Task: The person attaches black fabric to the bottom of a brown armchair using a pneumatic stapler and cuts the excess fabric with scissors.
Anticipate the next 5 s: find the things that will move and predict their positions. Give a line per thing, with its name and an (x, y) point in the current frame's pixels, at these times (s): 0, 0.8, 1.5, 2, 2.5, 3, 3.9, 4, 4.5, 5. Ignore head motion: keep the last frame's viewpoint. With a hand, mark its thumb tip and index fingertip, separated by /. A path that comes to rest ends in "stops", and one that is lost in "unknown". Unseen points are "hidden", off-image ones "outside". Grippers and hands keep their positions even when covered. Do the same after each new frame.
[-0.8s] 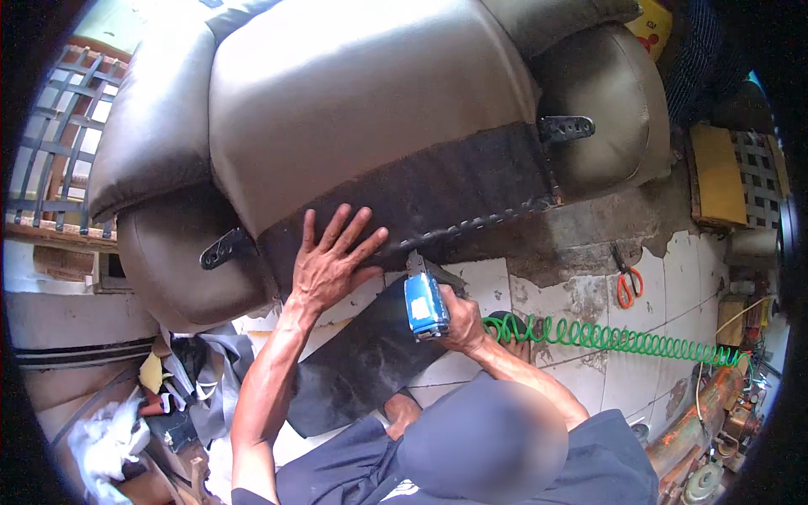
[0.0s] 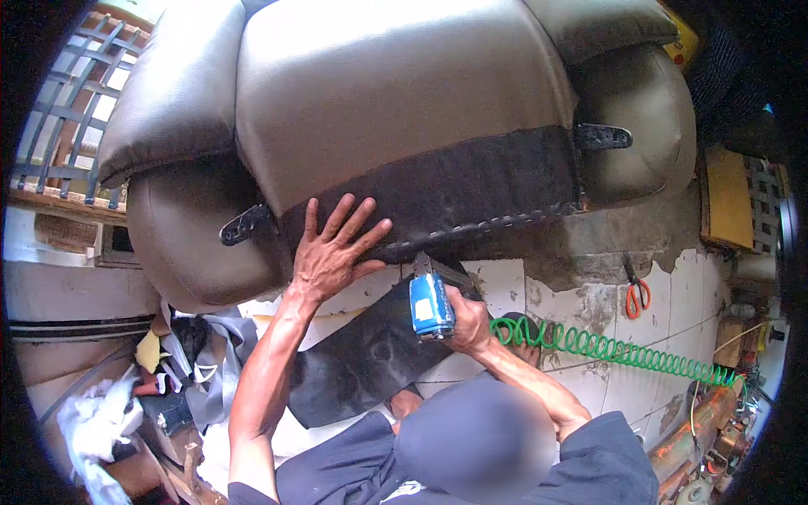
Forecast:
blue pneumatic stapler: (429, 303) (409, 310) (390, 315) (378, 319) (376, 320) (360, 323) (347, 327) (347, 326) (337, 326) (332, 333)
left hand: (379, 267)/(390, 222) (375, 273)/(386, 233) (372, 272)/(385, 232) (345, 278)/(357, 243) (335, 292)/(330, 264) (326, 298)/(327, 277) (319, 308)/(326, 282) (316, 311)/(321, 284) (310, 323)/(314, 300) (284, 323)/(288, 312)
right hand: (418, 324)/(439, 283) (410, 325)/(420, 290) (394, 328)/(402, 293) (385, 335)/(388, 299) (379, 336)/(382, 303) (374, 340)/(373, 303) (367, 342)/(360, 307) (362, 338)/(359, 307) (356, 340)/(350, 308) (358, 346)/(342, 312)

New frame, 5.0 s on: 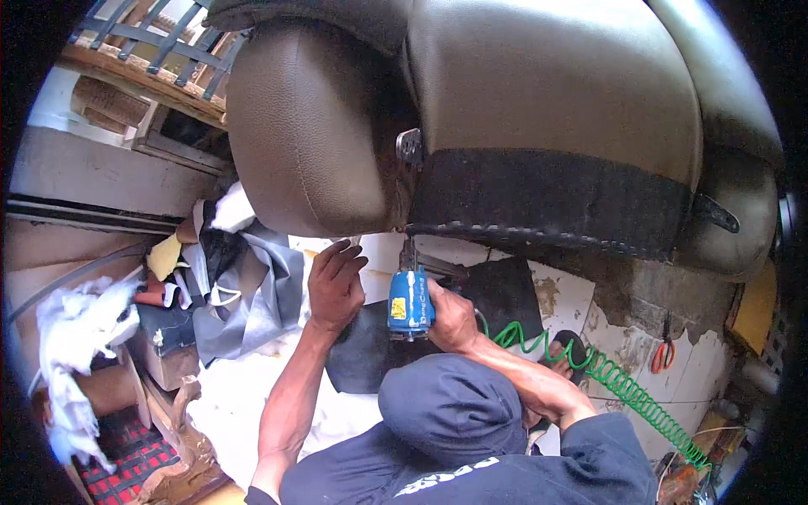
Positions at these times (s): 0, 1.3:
blue pneumatic stapler: (409, 298) (662, 400)
loose black fabric sheet: (404, 346) (459, 315)
left hand: (351, 272)/(363, 261) (390, 308)/(385, 298)
right hand: (420, 317)/(422, 279) (643, 367)/(662, 360)

